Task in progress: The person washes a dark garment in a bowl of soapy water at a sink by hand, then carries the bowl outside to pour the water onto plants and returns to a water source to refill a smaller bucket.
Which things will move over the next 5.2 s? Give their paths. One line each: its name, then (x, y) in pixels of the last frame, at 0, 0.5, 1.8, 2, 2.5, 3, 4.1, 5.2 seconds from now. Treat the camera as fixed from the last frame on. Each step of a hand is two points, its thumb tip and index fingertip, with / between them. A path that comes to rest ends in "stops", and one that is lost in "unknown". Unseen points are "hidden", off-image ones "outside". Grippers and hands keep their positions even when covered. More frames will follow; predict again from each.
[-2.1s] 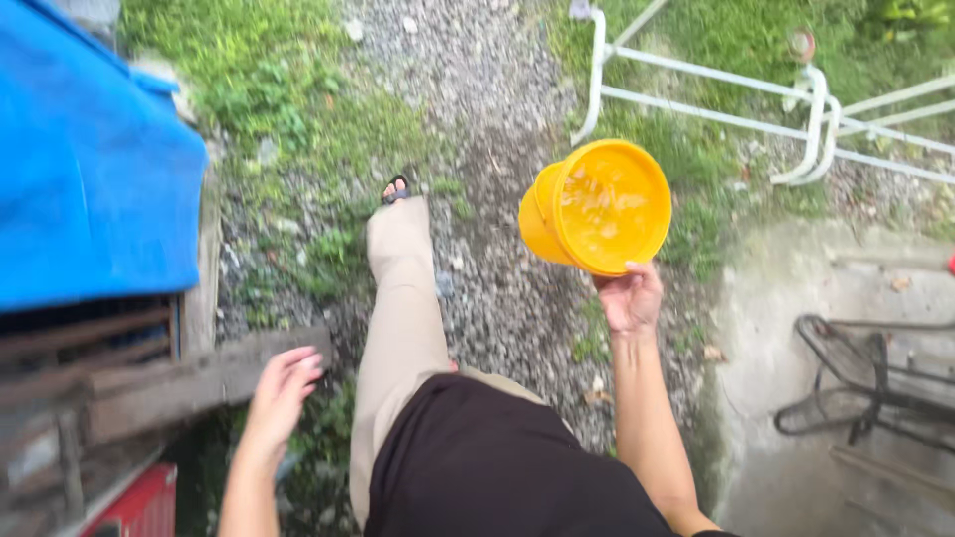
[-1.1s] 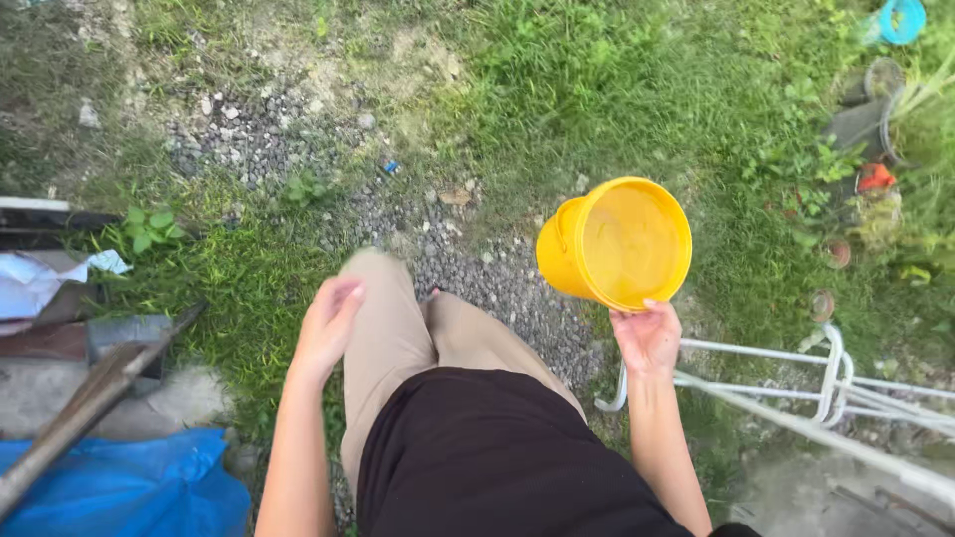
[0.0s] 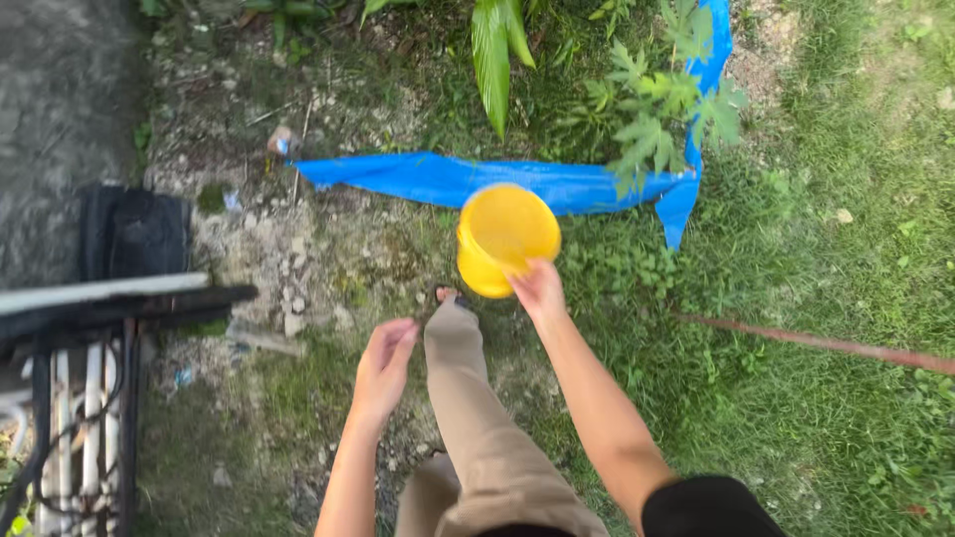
small yellow plastic bucket: (506, 239) (491, 91) (538, 57) (550, 180) (547, 102) (583, 50) (617, 134) (290, 527)
left hand: (412, 333)/(412, 322) (415, 188)/(417, 184) (448, 179)/(451, 175) (473, 174)/(475, 169) (492, 158)/(493, 153) (504, 125)/(505, 121) (508, 160)/(510, 154) outside
right hand: (533, 257)/(529, 245) (506, 124)/(509, 122) (566, 97)/(567, 85) (582, 194)/(573, 189) (571, 66)/(573, 64) (614, 86)/(606, 75) (650, 118)/(647, 121) (320, 499)/(319, 494)

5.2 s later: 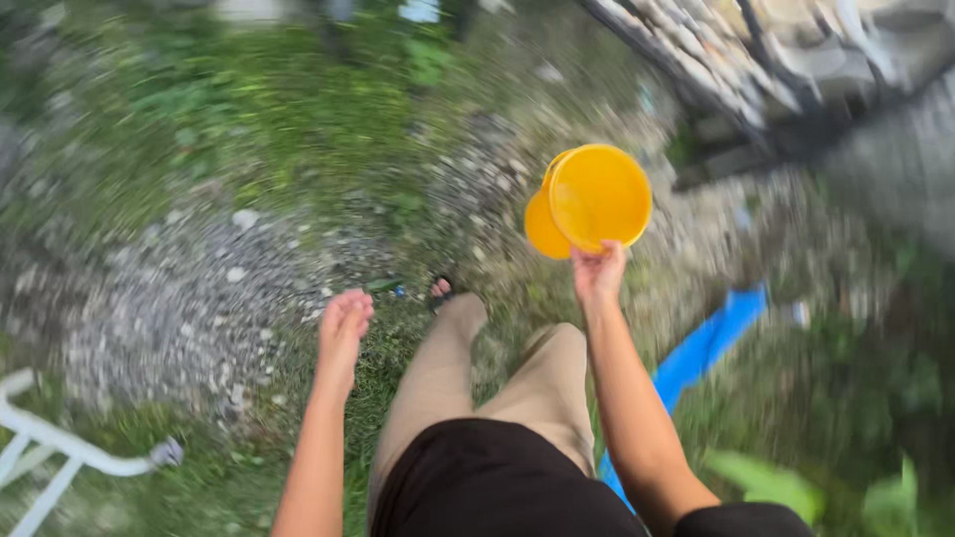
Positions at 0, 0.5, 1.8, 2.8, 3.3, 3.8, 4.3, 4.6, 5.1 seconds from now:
small yellow plastic bucket: (591, 201) (299, 141) outside outside outside hidden outside outside outside
left hand: (360, 303)/(365, 294) (250, 297)/(253, 284) outside outside unknown
right hand: (608, 244)/(601, 236) (351, 153)/(341, 153) outside outside outside unknown

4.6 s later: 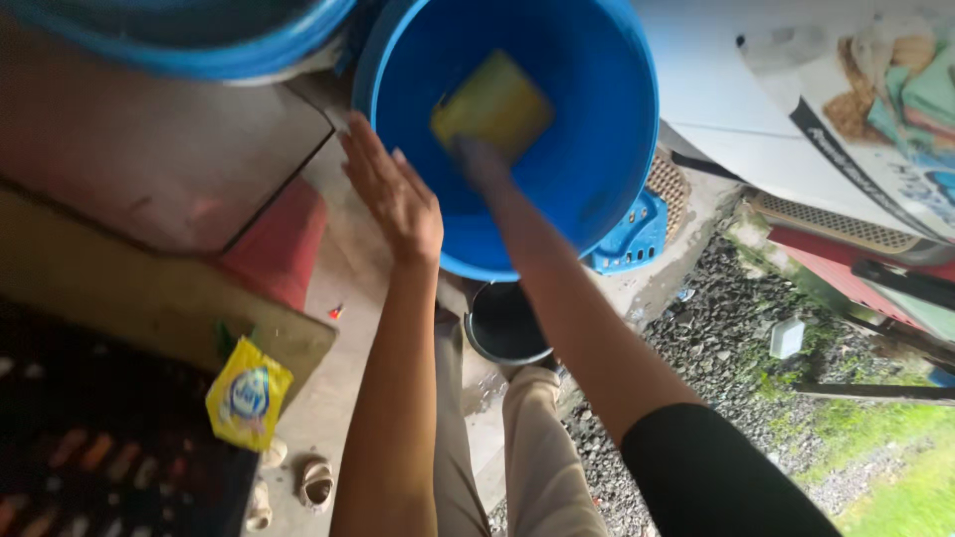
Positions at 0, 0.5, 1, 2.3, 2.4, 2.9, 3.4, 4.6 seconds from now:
small yellow plastic bucket: (492, 112) (424, 97) (585, 178) outside outside outside outside outside
left hand: (395, 151)/(355, 118) (390, 144)/(353, 109) (355, 246)/(333, 206) outside outside outside outside outside
right hand: (456, 151)/(453, 137) (469, 120)/(467, 107) (624, 261)/(622, 226) outside outside outside outside outside

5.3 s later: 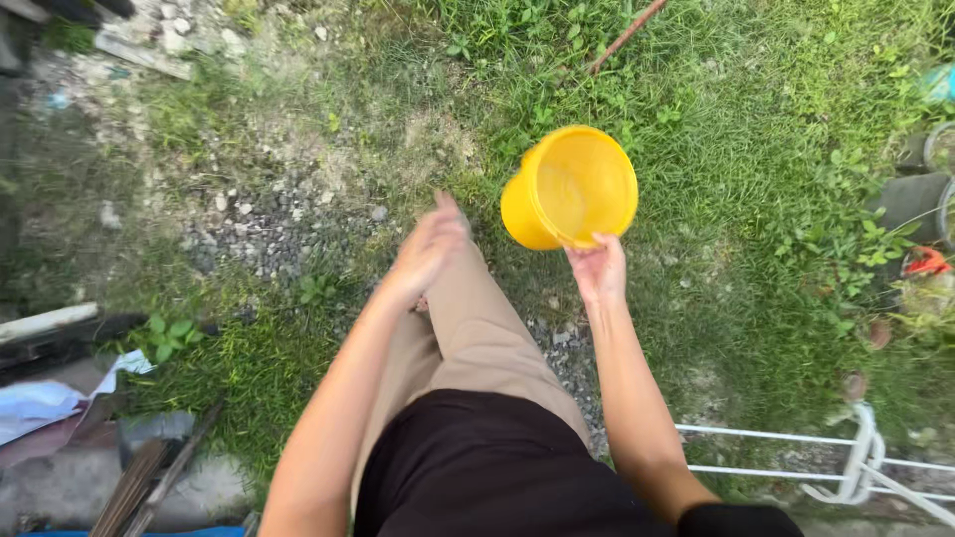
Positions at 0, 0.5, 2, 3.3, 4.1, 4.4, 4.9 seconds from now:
small yellow plastic bucket: (571, 188) outside outside outside outside outside outside
left hand: (456, 232)/(451, 206) outside outside outside outside outside outside
right hand: (596, 232)/(591, 223) outside outside outside outside outside outside

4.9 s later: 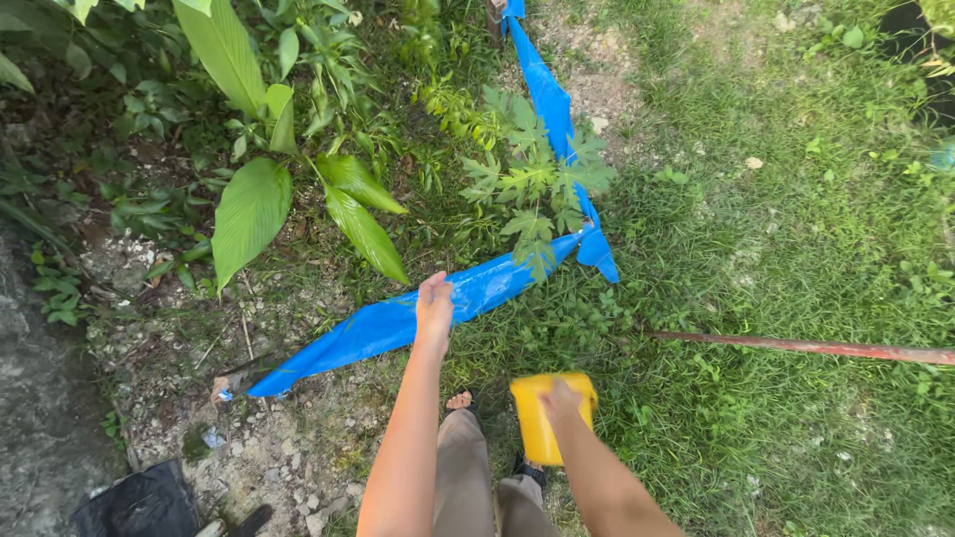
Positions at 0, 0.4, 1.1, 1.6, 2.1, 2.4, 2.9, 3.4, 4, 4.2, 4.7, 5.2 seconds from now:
small yellow plastic bucket: (552, 416) (462, 149) (575, 396) (491, 240) (574, 336) (704, 477) outside outside outside outside outside outside
left hand: (446, 285)/(442, 275) (427, 281)/(421, 269) (458, 298)/(454, 288) (445, 290)/(440, 277) (506, 320)/(503, 308) (621, 438)/(623, 425) outside outside outside outside outside outside
right hand: (538, 337)/(547, 340) (462, 127)/(477, 125) (585, 376)/(590, 387) (488, 225)/(507, 230) (600, 359)/(595, 360) (704, 526)/(694, 519) outside outside outside outside outside outside

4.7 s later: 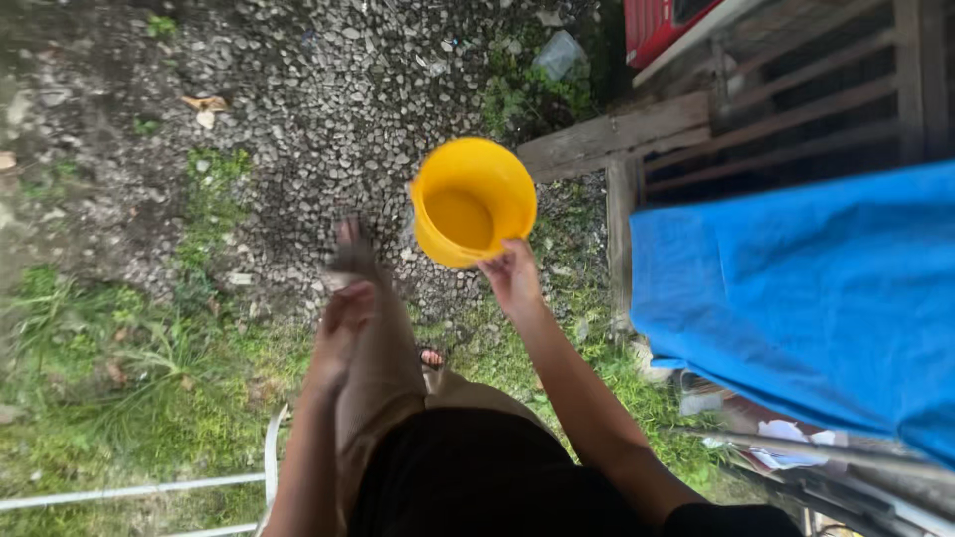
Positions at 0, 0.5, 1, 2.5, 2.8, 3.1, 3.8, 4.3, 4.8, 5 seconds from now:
small yellow plastic bucket: (473, 201) outside outside outside outside outside outside outside outside outside
left hand: (356, 300)/(364, 285) outside outside outside outside outside outside outside outside outside
right hand: (507, 239)/(499, 238) outside outside outside outside outside outside outside outside outside

